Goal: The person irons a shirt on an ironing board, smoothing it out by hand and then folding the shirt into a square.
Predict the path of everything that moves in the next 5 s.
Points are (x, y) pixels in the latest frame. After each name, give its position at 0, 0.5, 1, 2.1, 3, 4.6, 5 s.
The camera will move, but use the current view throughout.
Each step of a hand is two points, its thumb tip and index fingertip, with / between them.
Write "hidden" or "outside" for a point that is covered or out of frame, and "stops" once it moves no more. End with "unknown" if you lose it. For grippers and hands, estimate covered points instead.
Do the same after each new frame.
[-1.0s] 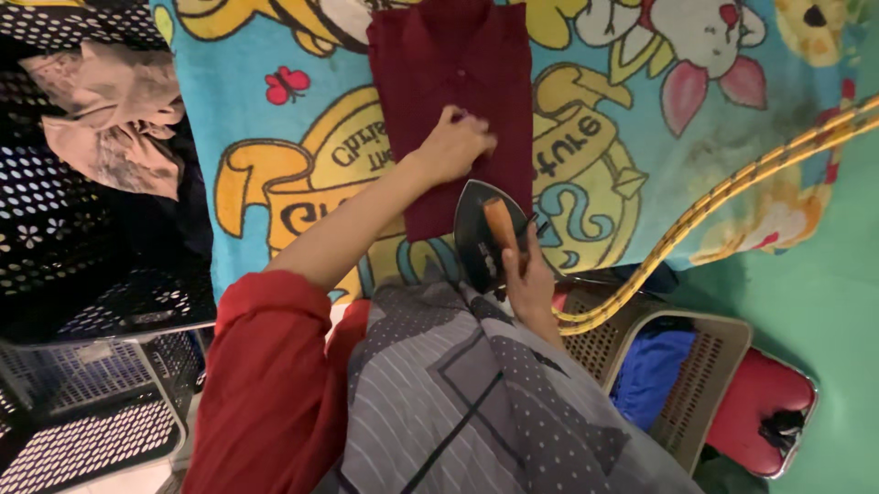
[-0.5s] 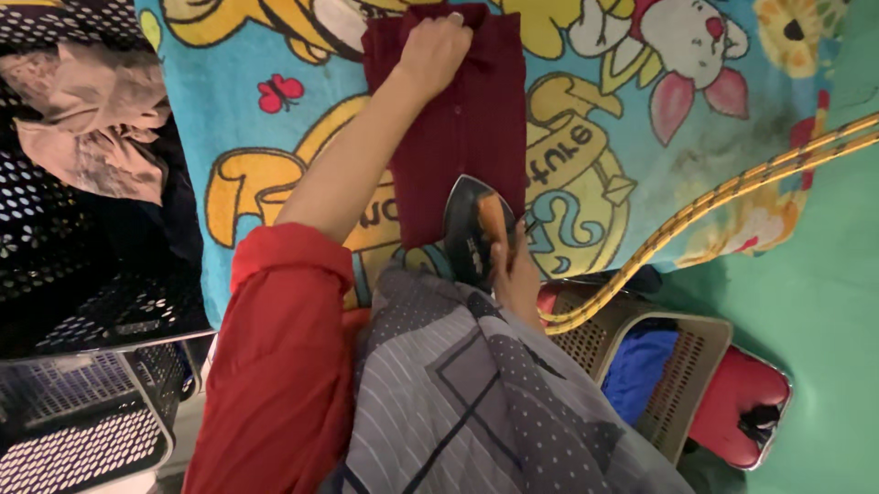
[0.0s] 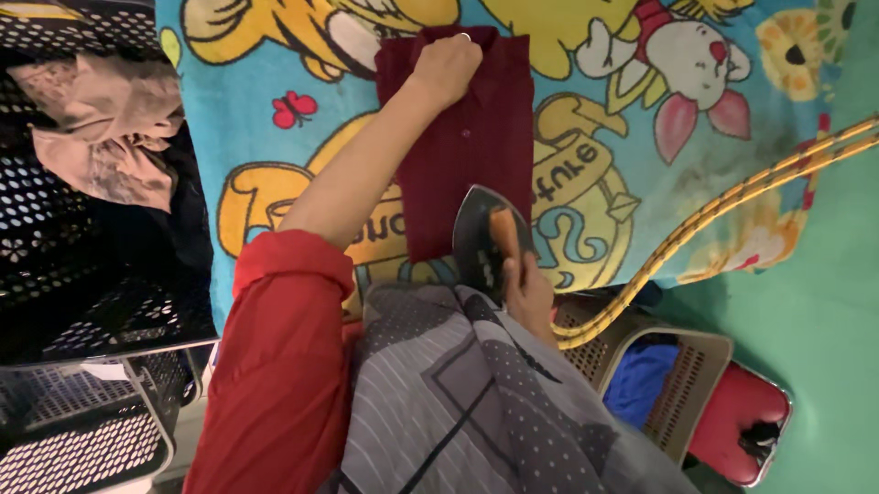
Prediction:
black iron with wooden handle: (490, 239) (480, 212) (485, 206) (479, 178) (475, 144) (481, 166) (542, 181)
left hand: (459, 65)/(465, 62) (464, 84)/(467, 61) unknown
right hand: (507, 257)/(516, 252) (503, 226)/(508, 229) (501, 226)/(541, 198) (500, 196)/(526, 173) (493, 129)/(505, 131) (505, 169)/(509, 180) (571, 186)/(571, 196)

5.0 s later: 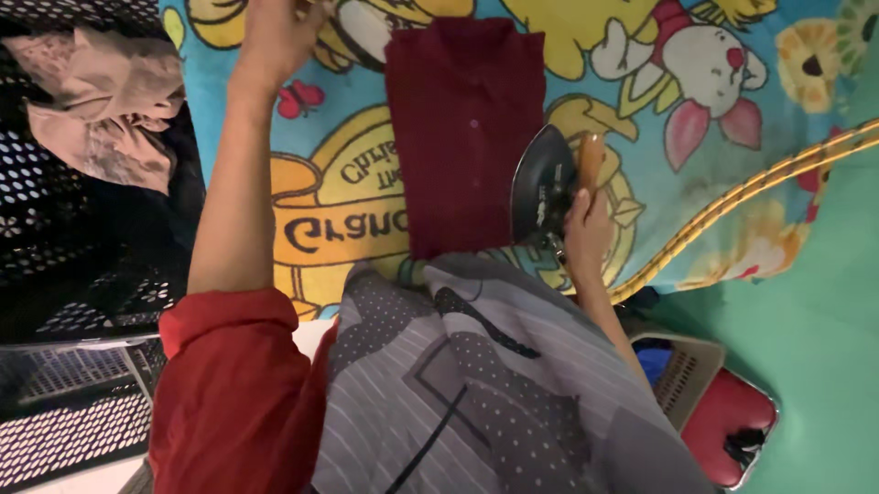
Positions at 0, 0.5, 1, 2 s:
black iron with wooden handle: (554, 185) (550, 184) (528, 144) (640, 186)
folded maroon shirt: (464, 137) (458, 146) (452, 153) (461, 134)
left hand: (326, 6)/outside (505, 40)/(504, 33) (491, 23)/(491, 19) (403, 241)/(390, 237)
right hand: (583, 192)/(581, 202) (576, 191)/(610, 175) (562, 147)/(552, 147) (671, 193)/(682, 191)

